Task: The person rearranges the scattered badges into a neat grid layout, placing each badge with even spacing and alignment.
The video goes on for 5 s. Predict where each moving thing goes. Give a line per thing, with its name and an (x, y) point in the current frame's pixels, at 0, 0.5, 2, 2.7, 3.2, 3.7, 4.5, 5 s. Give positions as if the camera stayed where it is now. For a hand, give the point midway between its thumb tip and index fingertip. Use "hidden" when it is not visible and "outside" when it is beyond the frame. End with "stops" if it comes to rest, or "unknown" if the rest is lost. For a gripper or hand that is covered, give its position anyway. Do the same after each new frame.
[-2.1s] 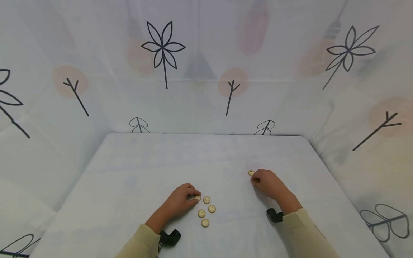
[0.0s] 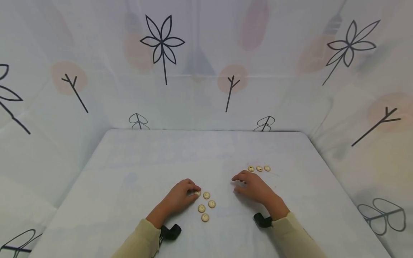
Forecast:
round cream badge: (212, 204) (212, 204) (210, 203) (211, 204) (214, 203) (217, 199) (230, 192) (240, 187)
right hand: (239, 187) (232, 191) (215, 206) (215, 207) (217, 207) (222, 203) (232, 196) (244, 191)

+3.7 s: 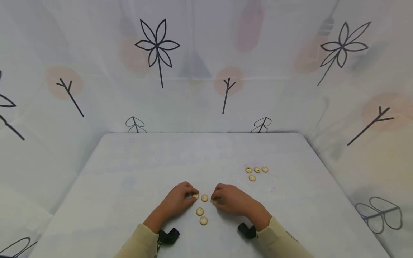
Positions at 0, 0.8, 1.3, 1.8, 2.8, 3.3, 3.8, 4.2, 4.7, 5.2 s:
round cream badge: (215, 201) (228, 194) (238, 189) (247, 184) (257, 177) stops
right hand: (219, 205) (230, 198) (241, 193) (251, 187) (262, 179) stops

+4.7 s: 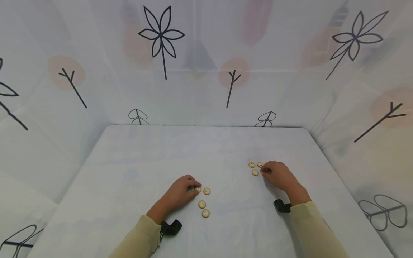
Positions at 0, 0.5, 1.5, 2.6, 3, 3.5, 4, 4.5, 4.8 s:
right hand: (268, 174) (268, 173) (255, 180) (227, 198) (219, 207) (210, 215) stops

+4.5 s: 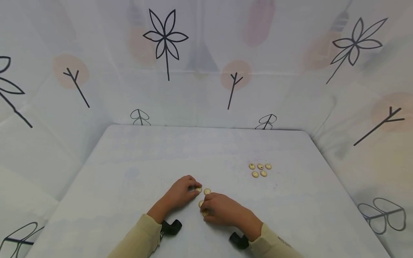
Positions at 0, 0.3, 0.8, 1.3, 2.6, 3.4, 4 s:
round cream badge: (206, 213) (207, 212) (208, 208) (218, 199) (243, 183) (257, 176) (266, 173)
right hand: (209, 218) (209, 217) (212, 211) (221, 203) (246, 186) (261, 179) (269, 175)

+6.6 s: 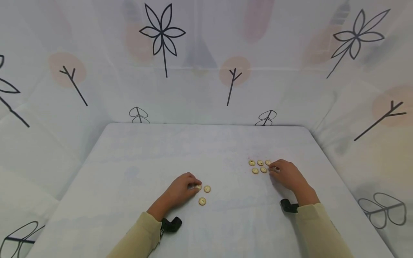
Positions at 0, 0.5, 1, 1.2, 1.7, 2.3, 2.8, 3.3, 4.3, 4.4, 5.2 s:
round cream badge: (207, 188) (207, 188) (207, 188) (207, 188) (207, 188) (207, 188) (207, 188) (207, 190) (207, 190) (208, 190) (217, 189)
right hand: (277, 171) (272, 172) (261, 172) (256, 172) (243, 176) (225, 185) (217, 190) (212, 193) (211, 195) (212, 195) (222, 193)

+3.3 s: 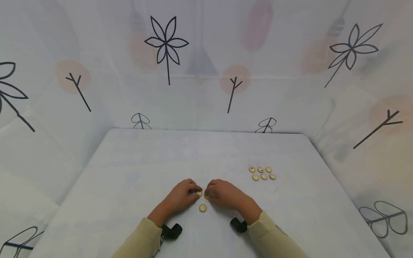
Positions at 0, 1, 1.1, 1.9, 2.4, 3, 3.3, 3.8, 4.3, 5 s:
round cream badge: (207, 196) (208, 196) (208, 196) (218, 195) (229, 191) (244, 188) (250, 187) (262, 186) (271, 184) (276, 183)
right hand: (213, 199) (211, 200) (212, 200) (222, 199) (234, 196) (248, 192) (254, 192) (266, 190) (275, 187) (280, 188)

